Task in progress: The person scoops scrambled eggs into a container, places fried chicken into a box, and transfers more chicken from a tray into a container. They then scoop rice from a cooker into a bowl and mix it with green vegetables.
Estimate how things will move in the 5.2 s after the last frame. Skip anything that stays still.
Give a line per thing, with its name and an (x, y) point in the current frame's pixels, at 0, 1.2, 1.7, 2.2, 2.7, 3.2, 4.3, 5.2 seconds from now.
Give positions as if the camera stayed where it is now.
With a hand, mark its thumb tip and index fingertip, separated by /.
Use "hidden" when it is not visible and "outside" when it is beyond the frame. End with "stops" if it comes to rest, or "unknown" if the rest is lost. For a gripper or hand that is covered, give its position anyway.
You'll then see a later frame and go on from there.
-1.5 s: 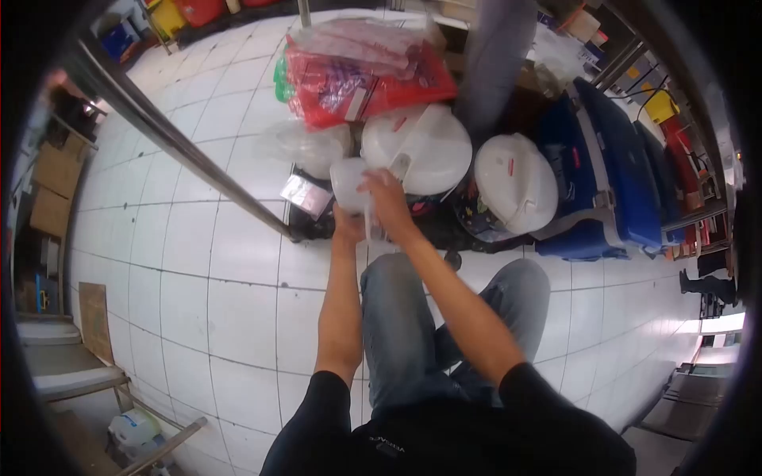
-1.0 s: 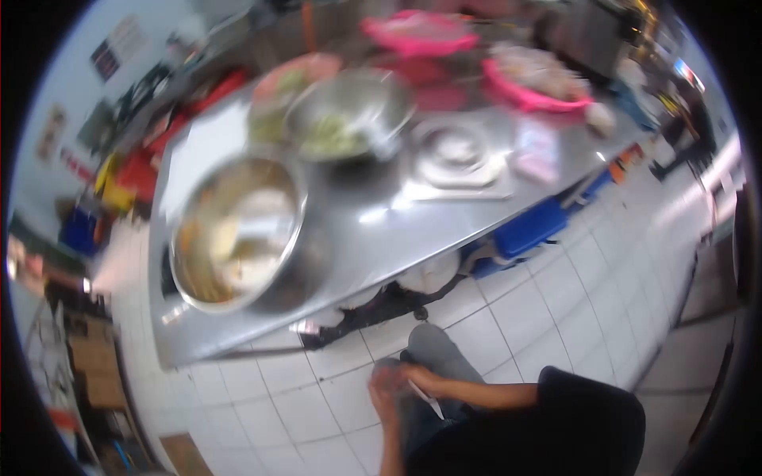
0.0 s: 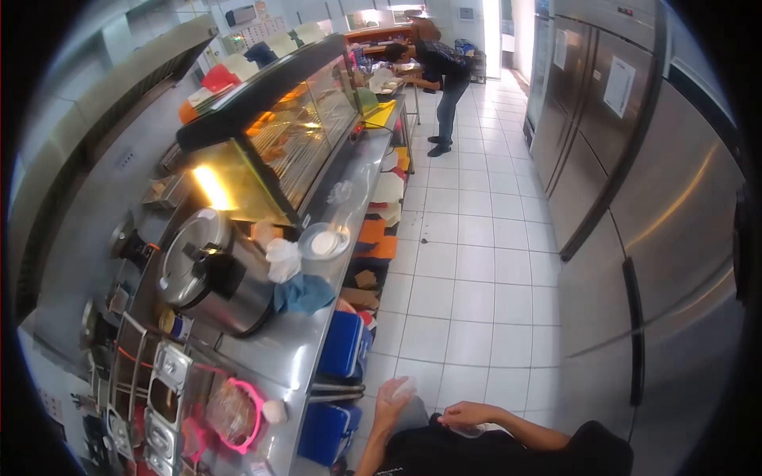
small clear plastic container with hinged lid: (402, 390) (409, 108) (381, 89) (374, 78) (367, 82) (364, 83) (352, 77) (352, 72)
gray measuring scoop: hidden hidden (355, 75) (347, 87) (348, 95) (355, 93) (352, 71) (354, 67)
left hand: (409, 394)/(395, 378) (412, 109)/(408, 108) (389, 89)/(378, 88) (381, 74)/(372, 80) (372, 78)/(365, 84) (369, 80)/(362, 84) (359, 75)/(349, 78) (359, 72)/(348, 71)
right hand: (442, 415)/(448, 424) (410, 101)/(410, 108) (359, 75)/(359, 76) (350, 85)/(348, 88) (356, 94)/(356, 95) (358, 91)/(360, 93) (361, 69)/(356, 70) (363, 64)/(360, 65)

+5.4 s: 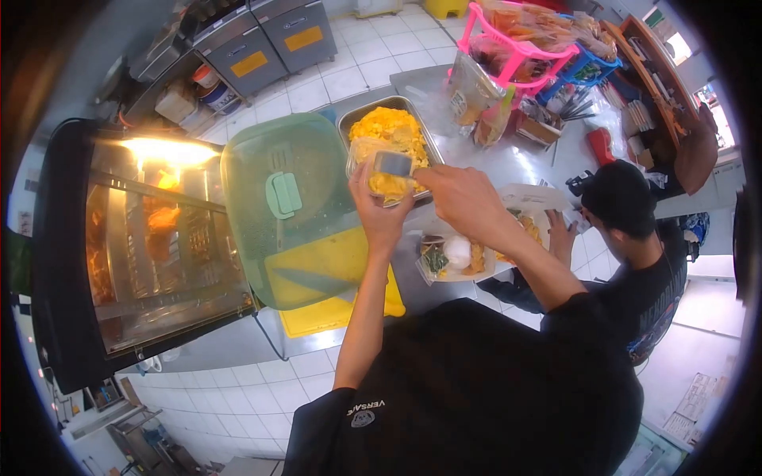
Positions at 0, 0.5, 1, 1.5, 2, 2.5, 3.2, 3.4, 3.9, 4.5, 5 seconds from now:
small clear plastic container with hinged lid: (382, 171) (382, 181) (366, 191) (401, 197) (407, 227) (451, 258) (463, 271) (436, 246) (451, 317) (433, 319) (457, 313)
left hand: (412, 189)/(371, 157) (408, 199)/(370, 169) (366, 218)/(360, 172) (413, 234)/(404, 181) (425, 271)/(409, 198) (460, 310)/(442, 204) (374, 285)/(447, 210) (354, 215)/(428, 205) (334, 283)/(408, 282) (284, 300)/(350, 264) (309, 329)/(366, 281)
right hand: (443, 192)/(427, 180) (432, 199)/(418, 188) (403, 144)/(402, 131) (437, 156)/(401, 151) (455, 248)/(445, 235) (467, 295)/(454, 259) (457, 308)/(504, 278) (454, 276)/(473, 253) (460, 333)/(490, 348) (460, 329)/(481, 332) (466, 345)/(495, 360)

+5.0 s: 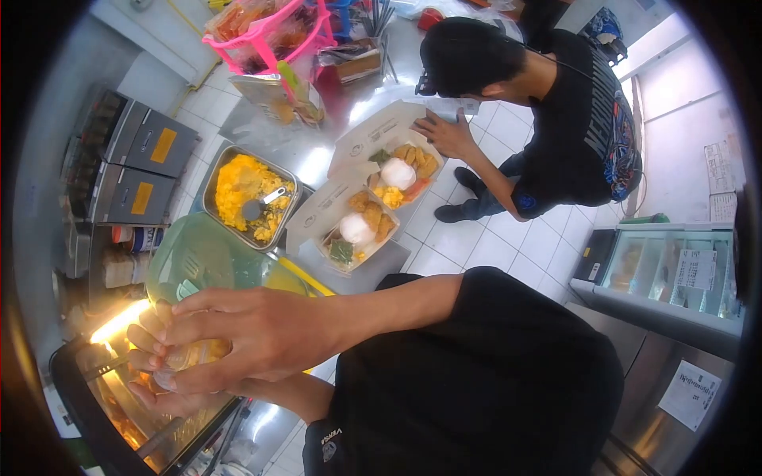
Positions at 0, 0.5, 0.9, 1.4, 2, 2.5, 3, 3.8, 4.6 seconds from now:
small clear plastic container with hinged lid: (190, 355) (200, 345) (195, 355) (192, 349) (270, 323) (308, 159) stops
left hand: (135, 397)/(150, 361) (140, 399)/(155, 355) (139, 396)/(154, 348) (136, 368)/(149, 347) (203, 336)/(224, 304) (348, 369)/(359, 369) (405, 319)/(403, 321) (383, 307)/(377, 307) (370, 326)/(373, 323)
right hand: (215, 374)/(186, 388) (234, 350)/(192, 335) (233, 357)/(189, 336) (232, 355)/(191, 341) (293, 349)/(253, 305) (306, 171)/(312, 160) (285, 143)/(272, 140) outside (397, 150)/(396, 149)

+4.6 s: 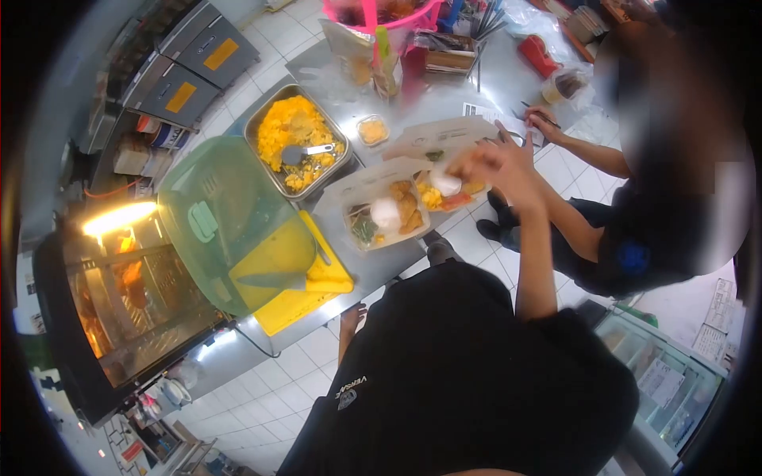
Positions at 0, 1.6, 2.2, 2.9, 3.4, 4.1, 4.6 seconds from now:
clear disposable plastic glove: hidden (189, 370) (189, 370) (185, 381) (169, 392) (159, 392) (161, 399)
left hand: (358, 302)/(361, 301) (356, 422)/(357, 422) (265, 431)/(274, 428) (179, 405)/(173, 400) (164, 409)/(157, 404) (161, 419)/(160, 419) (161, 425)/(160, 426)
right hand: (466, 169)/(464, 166) outside outside (180, 397)/(177, 393) (156, 413)/(157, 411) (149, 413)/(145, 405) (149, 424)/(141, 410)

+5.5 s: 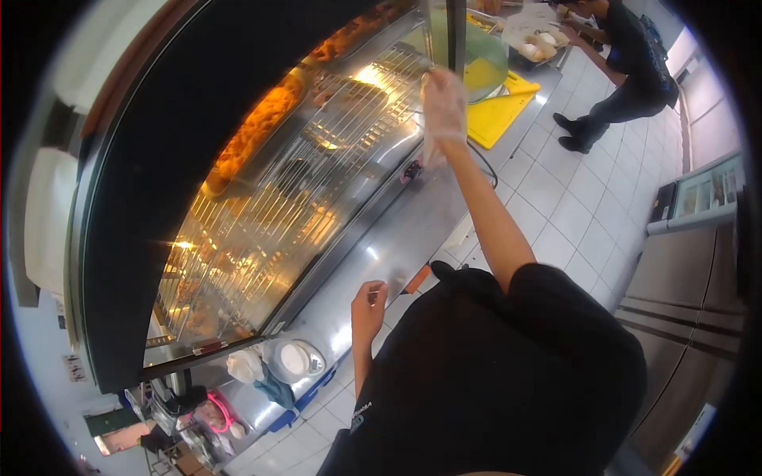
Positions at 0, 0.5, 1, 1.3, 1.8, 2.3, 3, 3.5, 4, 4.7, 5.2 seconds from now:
sliding glass door of food warmer: (363, 125) (253, 259) stops
steel tray of fried chicken: (357, 33) (357, 33) (417, 100) (478, 188) (397, 265) (376, 274) stops
left hand: (386, 289)/(383, 286) (429, 259)/(422, 256) (420, 250)/(415, 246) (384, 235)/(389, 226) (367, 322)/(361, 318) (304, 355)/(297, 354) (319, 364)/(319, 373) (312, 371)/(311, 378) (304, 375)/(302, 379) (333, 395)/(342, 389) (371, 397)/(382, 393)
right hand: (427, 81)/(432, 69) (387, 49)/(381, 27) (500, 112)/(498, 99) (539, 165)/(531, 145) (421, 225)/(415, 212) (377, 308)/(346, 284) (367, 284)/(352, 274) (367, 284)/(353, 271) (358, 303)/(345, 285) (363, 299)/(349, 283) (364, 260)/(360, 250)

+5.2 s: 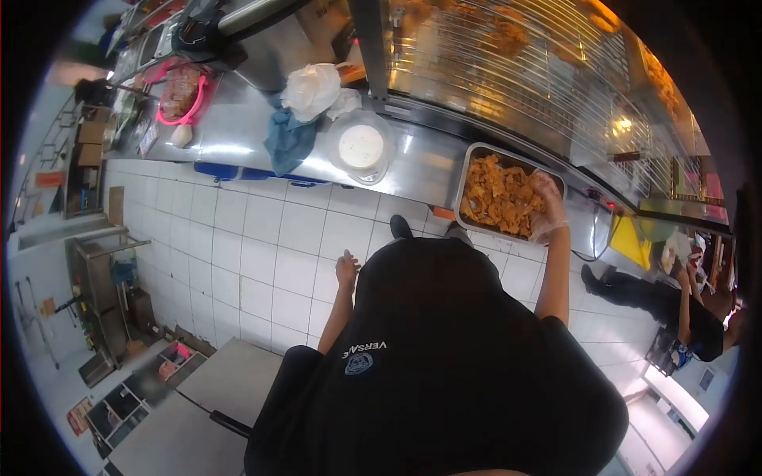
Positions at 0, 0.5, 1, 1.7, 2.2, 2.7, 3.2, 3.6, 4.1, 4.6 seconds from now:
handful of fried chicken pieces: (536, 184) (523, 179) (385, 112) (357, 143) stops
left hand: (346, 248)/(353, 254) (345, 233)/(350, 239) (350, 244)/(353, 249) (355, 252)/(352, 256) (353, 238)/(350, 237) (353, 248)/(353, 254) (351, 269)/(351, 273) (353, 251)/(351, 255) (347, 238)/(346, 239) unknown
right hand: (536, 187)/(536, 176) (538, 173)/(530, 159) (360, 129)/(358, 114) (457, 146)/(454, 137) (515, 167)/(513, 162) (376, 160)/(377, 144) (376, 128)/(386, 128) (500, 174)/(505, 173) (437, 154)/(440, 154) (391, 154)/(396, 157)

